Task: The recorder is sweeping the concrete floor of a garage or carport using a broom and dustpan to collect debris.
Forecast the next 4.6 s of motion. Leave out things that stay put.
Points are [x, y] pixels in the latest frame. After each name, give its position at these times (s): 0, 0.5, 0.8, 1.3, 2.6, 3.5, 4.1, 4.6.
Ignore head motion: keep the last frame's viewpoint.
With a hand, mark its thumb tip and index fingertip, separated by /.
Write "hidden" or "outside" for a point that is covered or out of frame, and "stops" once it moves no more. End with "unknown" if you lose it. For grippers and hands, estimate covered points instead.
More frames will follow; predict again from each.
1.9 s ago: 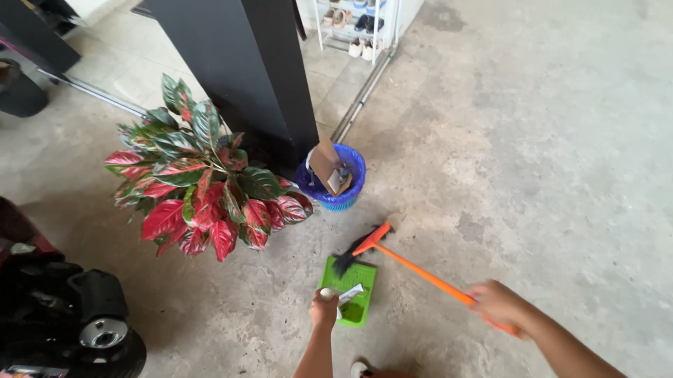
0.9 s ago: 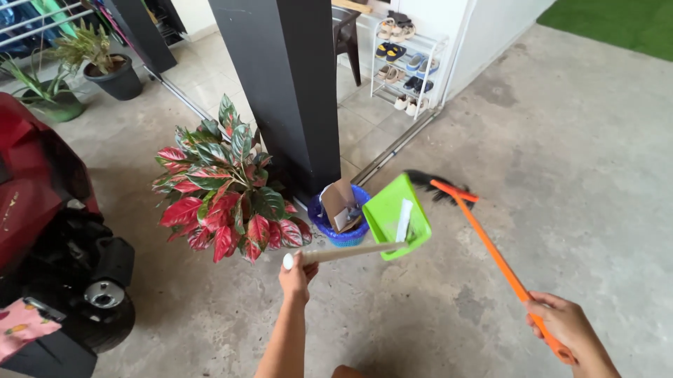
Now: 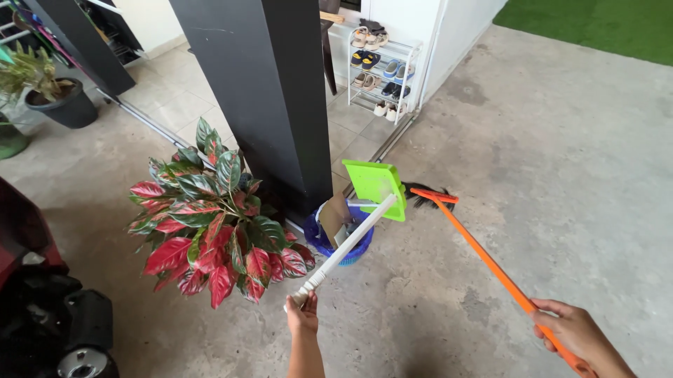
orange broom with black bristles: [480, 251] [472, 267] [471, 263] [439, 258] [449, 262] [468, 221] [453, 211] [429, 222]
green dustpan with white handle: [376, 196] [358, 217] [360, 219] [359, 213] [367, 212] [398, 232] [362, 221] [329, 228]
left hand: [285, 296]/[300, 291] [282, 323]/[296, 319] [279, 332]/[293, 327] [272, 333]/[287, 327] [271, 295]/[282, 294] [315, 266]/[315, 271] [319, 254]/[311, 254] [310, 248]/[297, 246]
right hand: [534, 317]/[532, 307] [528, 335]/[527, 328] [522, 329]/[521, 321] [504, 331]/[499, 317] [492, 315]/[488, 309] [514, 260]/[508, 259] [494, 225]/[490, 228] [449, 222]/[450, 225]

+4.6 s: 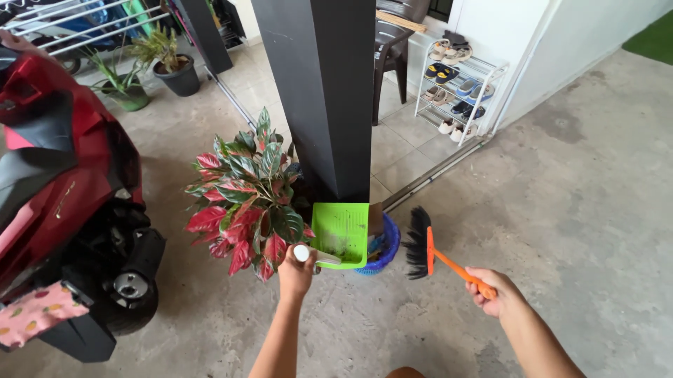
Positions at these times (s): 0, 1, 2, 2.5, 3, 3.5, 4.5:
orange broom with black bristles: [447, 261] [432, 261] [459, 254] [440, 244] [437, 237] [458, 219] [396, 172]
green dustpan with white handle: [339, 238] [379, 205] [392, 208] [387, 203] [366, 180] [376, 183] [366, 196]
left hand: [314, 252]/[304, 247] [306, 222]/[302, 211] [347, 206]/[341, 198] [338, 198]/[331, 193] [320, 168]/[311, 167] [334, 181]/[324, 182] [302, 194]/[292, 197]
right hand: [469, 268]/[470, 271] [458, 260]/[454, 263] [486, 254]/[483, 257] [460, 243]/[457, 245] [453, 228]/[450, 230] [491, 183]/[487, 182] [430, 207]/[433, 202]

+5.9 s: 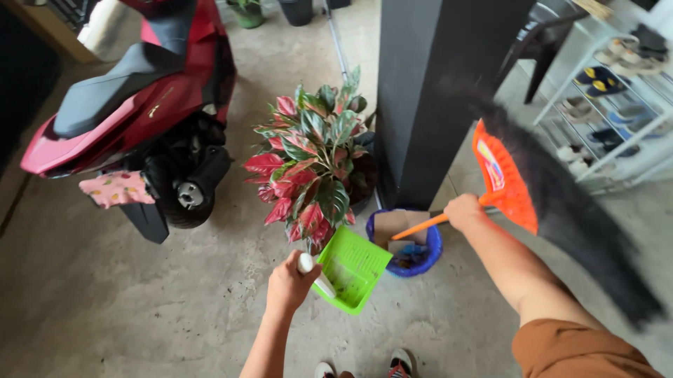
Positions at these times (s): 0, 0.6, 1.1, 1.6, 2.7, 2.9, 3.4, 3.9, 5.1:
orange broom with black bristles: [484, 201] [452, 242] [514, 201] [530, 252] [319, 225] [288, 249] [289, 250] [261, 247] [301, 273]
green dustpan with white handle: [348, 271] [347, 285] [333, 288] [308, 305] [208, 351] [198, 353] [201, 303] [195, 274] [205, 266]
left hand: [321, 265]/[305, 258] [310, 284]/[296, 281] [302, 281]/[288, 275] [280, 292]/[266, 284] [186, 323]/[175, 314] [182, 324]/[170, 315] [173, 294]/[157, 294] [170, 277]/[157, 275] [187, 270]/[183, 260]
right hand: [457, 215]/[459, 215] [438, 223]/[439, 221] [531, 198]/[530, 196] [591, 246]/[597, 263] [301, 238]/[303, 234] [292, 238]/[285, 238] [293, 238]/[291, 243] [282, 253]/[284, 255] [315, 325]/[321, 326]

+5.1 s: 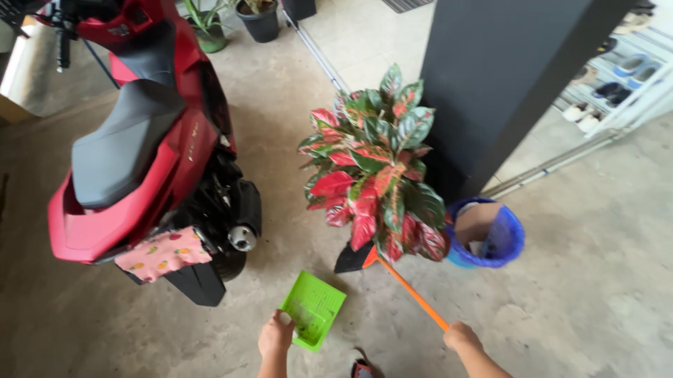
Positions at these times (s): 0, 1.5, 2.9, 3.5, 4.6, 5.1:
orange broom with black bristles: [406, 286] [452, 350] [451, 367] [445, 337] [383, 334] [358, 354]
green dustpan with white handle: [310, 311] [369, 323] [354, 331] [338, 329] [298, 339] [292, 341]
left hand: [294, 321]/[281, 312] [347, 320]/[336, 308] [341, 333]/[328, 321] [317, 337]/[304, 329] [269, 351]/[257, 349] [266, 353]/[252, 355]
right hand: [450, 334]/[452, 332] outside outside outside outside outside

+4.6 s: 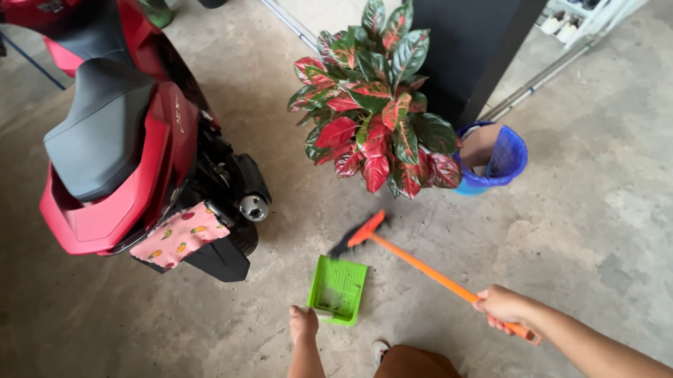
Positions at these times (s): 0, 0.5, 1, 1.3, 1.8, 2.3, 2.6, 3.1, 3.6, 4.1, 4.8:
orange broom with black bristles: [421, 266] [402, 288] [363, 271] [363, 293] [375, 301] [399, 254] [398, 264] [389, 321] outside [354, 373] outside
green dustpan with white handle: [335, 291] [330, 294] [306, 306] [301, 314] [306, 324] [316, 347] [328, 364] outside outside outside outside
left hand: [311, 307]/[297, 308] [307, 310]/[294, 314] [287, 326]/[274, 331] [283, 334]/[268, 339] [290, 346]/[275, 349] [304, 372]/outside outside outside outside outside outside
right hand: [474, 306]/[477, 313] [456, 314]/[462, 321] [402, 296]/[406, 304] [424, 314]/[427, 318] [433, 318]/[439, 323] [447, 287]/[446, 287] [437, 301]/[439, 303] [459, 341]/[457, 346] outside outside outside

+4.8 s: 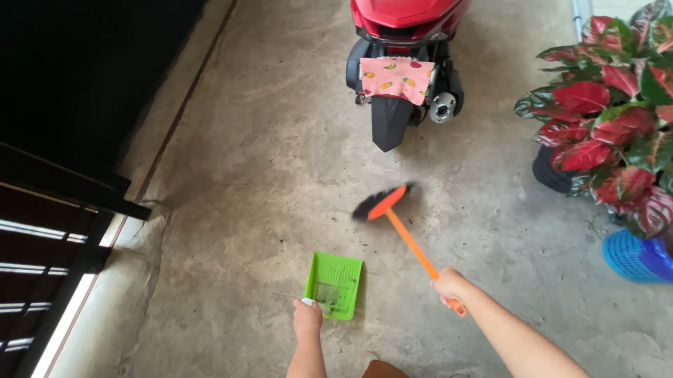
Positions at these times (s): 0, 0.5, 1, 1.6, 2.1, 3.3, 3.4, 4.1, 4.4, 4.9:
orange broom with black bristles: [410, 242] [395, 236] [382, 269] [391, 281] [500, 275] outside outside outside outside outside
green dustpan with white handle: [332, 287] [318, 287] [312, 289] [312, 285] [372, 259] outside outside outside outside outside
left hand: [315, 300]/[300, 302] [297, 298]/[283, 302] [295, 298]/[280, 301] [298, 291]/[282, 295] [344, 272]/[327, 269] outside/[671, 262] outside/[669, 251] [600, 229]/[606, 239] [578, 237]/[584, 247] [570, 241]/[579, 252]
right hand: [432, 282]/[436, 291] [428, 272]/[434, 284] [428, 295]/[435, 301] [442, 325]/[441, 327] [525, 324]/[521, 332] outside outside outside outside outside

